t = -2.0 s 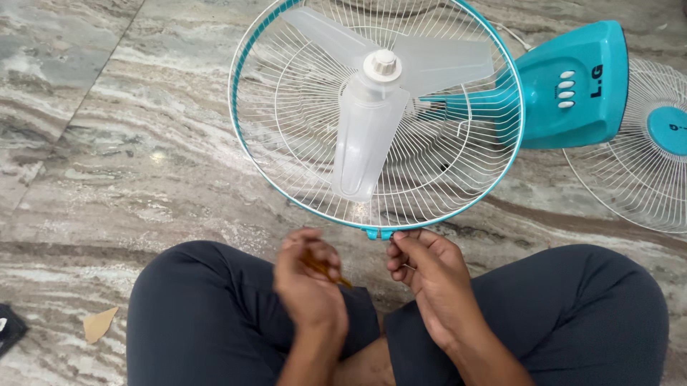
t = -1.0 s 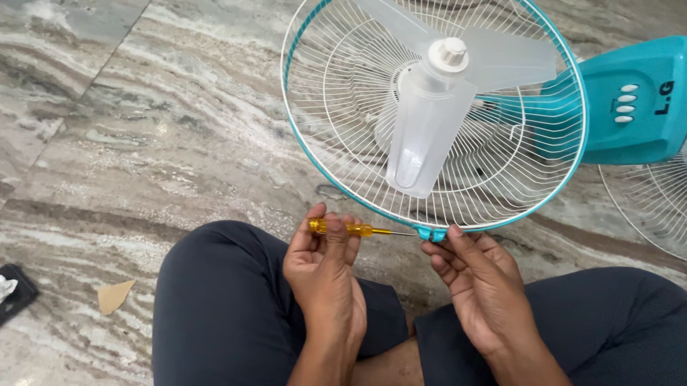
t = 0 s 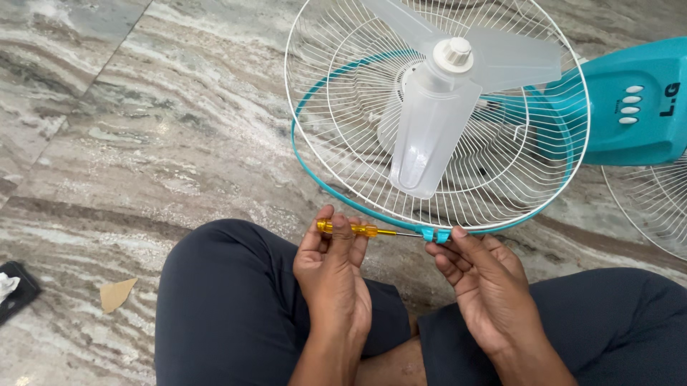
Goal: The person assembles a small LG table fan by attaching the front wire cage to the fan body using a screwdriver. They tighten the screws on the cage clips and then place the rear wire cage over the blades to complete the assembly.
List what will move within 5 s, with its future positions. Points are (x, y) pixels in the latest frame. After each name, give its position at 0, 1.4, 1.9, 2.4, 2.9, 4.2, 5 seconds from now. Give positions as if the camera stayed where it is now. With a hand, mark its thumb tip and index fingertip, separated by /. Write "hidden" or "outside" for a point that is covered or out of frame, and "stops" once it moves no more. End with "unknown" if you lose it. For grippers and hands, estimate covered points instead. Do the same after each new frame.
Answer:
yellow-handled screwdriver: (365, 231) (370, 230) (371, 233) (375, 235) (374, 234) (377, 236) (379, 234)
left hand: (342, 217)/(334, 207) (352, 219)/(338, 209) (352, 221)/(342, 209) (360, 227)/(340, 205) (353, 229)/(346, 207) (358, 226)/(354, 214) (361, 227)/(356, 214)
right hand: (459, 232)/(450, 233) (466, 231)/(456, 231) (466, 231)/(456, 231) (465, 233)/(455, 233) (462, 235)/(452, 235) (488, 243)/(471, 232) (484, 249)/(482, 229)

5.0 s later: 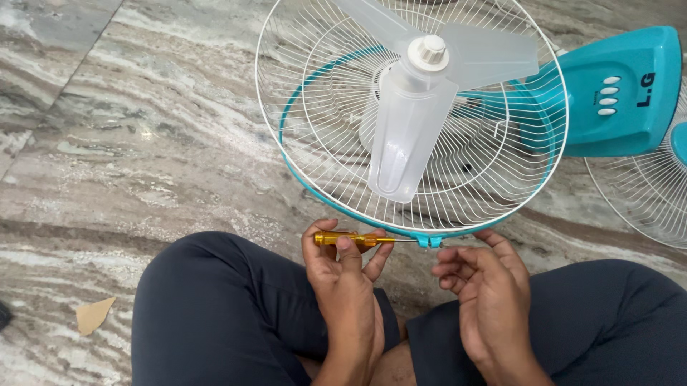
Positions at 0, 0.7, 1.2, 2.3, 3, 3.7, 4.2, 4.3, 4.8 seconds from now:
yellow-handled screwdriver: (363, 239) (363, 241) (363, 242) (364, 246) (391, 296) (384, 270) (387, 271) stops
teal plastic fan cage ring: (418, 142) (418, 144) (418, 144) (416, 146) (417, 148) (404, 156) (394, 148) (396, 149) (383, 142)
left hand: (343, 233)/(339, 221) (345, 235)/(338, 221) (344, 233)/(340, 221) (346, 238)/(341, 224) (406, 240)/(413, 255) (417, 250)/(405, 247) (430, 257)/(412, 250) (433, 258)/(415, 251) (423, 255)/(403, 247)
right hand: (468, 247)/(465, 227) (470, 251)/(472, 229) (461, 252)/(471, 239) (451, 240)/(441, 254) (451, 251)/(440, 257) (446, 253)/(450, 242) (442, 258)/(447, 250) (443, 257)/(449, 250) (452, 254)/(452, 245)

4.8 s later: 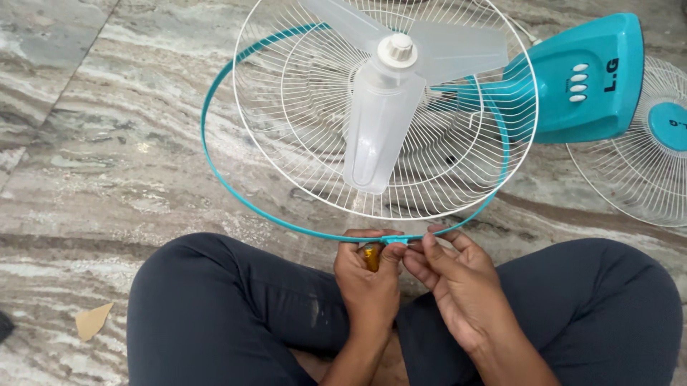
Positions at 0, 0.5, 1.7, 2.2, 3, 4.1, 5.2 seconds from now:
yellow-handled screwdriver: (371, 259) (374, 261) (374, 260) (372, 262) (370, 260) (366, 260) (365, 272)
teal plastic fan cage ring: (355, 132) (365, 132) (362, 130) (371, 137) (363, 135) (371, 138) (377, 135)
right hand: (429, 238)/(431, 230) (429, 263)/(432, 233) (421, 245)/(446, 221) (418, 254)/(422, 243) (417, 252)/(419, 233) (415, 257)/(409, 237) (410, 249)/(411, 231)

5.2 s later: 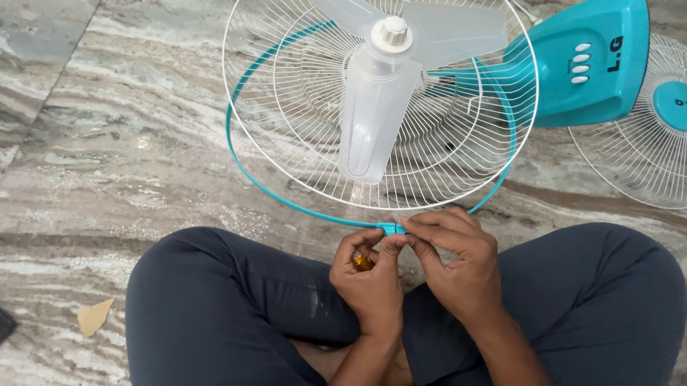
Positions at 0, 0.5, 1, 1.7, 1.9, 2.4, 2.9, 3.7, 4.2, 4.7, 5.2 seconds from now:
yellow-handled screwdriver: (362, 262) (366, 264) (365, 261) (365, 260) (365, 261) (362, 266) (363, 262) (281, 215) (205, 140) (200, 138) (203, 151)
teal plastic fan cage ring: (370, 124) (377, 123) (378, 126) (373, 124) (375, 127) (381, 132) (392, 133) (381, 117) (369, 114) (375, 95) (373, 93)
left hand: (398, 234)/(379, 233) (393, 239)/(387, 240) (389, 237)/(388, 243) (389, 238)/(387, 246) (391, 234)/(386, 245) (387, 238)/(385, 247) (398, 227)/(378, 239) (274, 170)/(292, 174) (236, 113)/(235, 118) (245, 119)/(239, 120) (248, 131)/(237, 132)
right hand: (406, 238)/(406, 219) (406, 239)/(401, 216) (404, 235)/(398, 217) (407, 240)/(400, 218) (406, 236)/(399, 218) (418, 248)/(416, 224) (413, 228)/(410, 229) (454, 207)/(481, 183) (439, 211)/(479, 182) (527, 142)/(502, 145) (531, 52)/(522, 65)

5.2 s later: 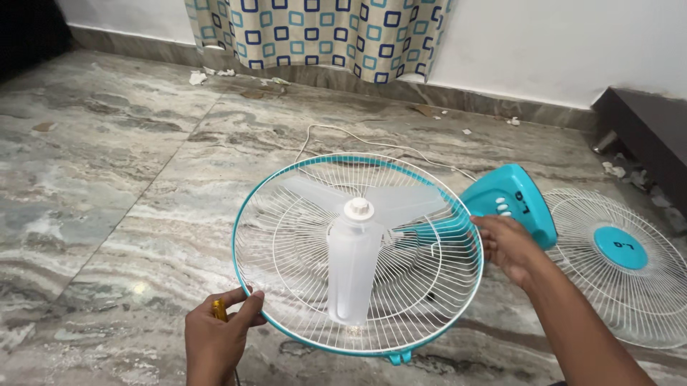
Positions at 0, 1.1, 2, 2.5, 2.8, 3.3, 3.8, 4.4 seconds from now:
yellow-handled screwdriver: (221, 315) (214, 310) (217, 296) (216, 282) stops
left hand: (259, 295)/(250, 295) (257, 291)/(250, 288) (254, 276)/(250, 290) (247, 261)/(233, 266) (242, 267)/(235, 266) (242, 266)/(237, 265) (246, 262)/(240, 266) (247, 266)/(239, 261)
right hand: (471, 216)/(469, 224) (467, 215)/(463, 220) (464, 222)/(469, 224) (462, 223)/(468, 224) (461, 229)/(471, 228) (461, 229)/(470, 228) (460, 229)/(468, 228) (457, 218)/(460, 215)

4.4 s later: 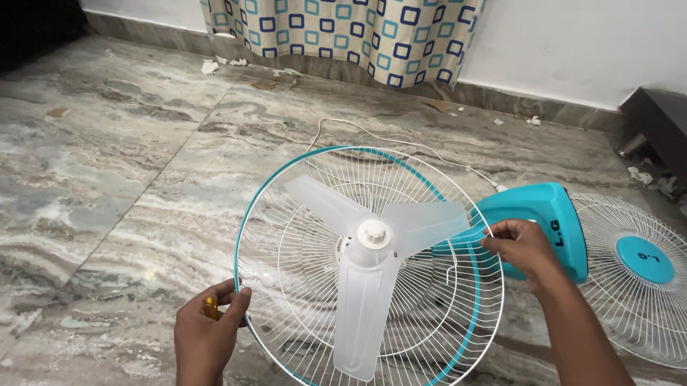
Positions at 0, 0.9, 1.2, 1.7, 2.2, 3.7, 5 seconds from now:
yellow-handled screwdriver: (211, 309) (211, 308) (210, 306) (212, 301) (218, 297) (237, 233) (254, 186)
teal plastic fan cage ring: (357, 272) (369, 274) (367, 273) (368, 274) (366, 271) (384, 261) (368, 267)
left hand: (247, 292)/(238, 284) (251, 292)/(240, 286) (250, 290)/(240, 286) (252, 301)/(241, 296) (253, 304)/(241, 308) (250, 171)/(269, 196) (280, 183)/(269, 195)
right hand: (482, 241)/(485, 236) (482, 225)/(480, 218) (483, 219)/(473, 220) (481, 226)/(474, 225) (477, 219)/(480, 224) (471, 218)/(473, 220) (470, 218)/(475, 219)

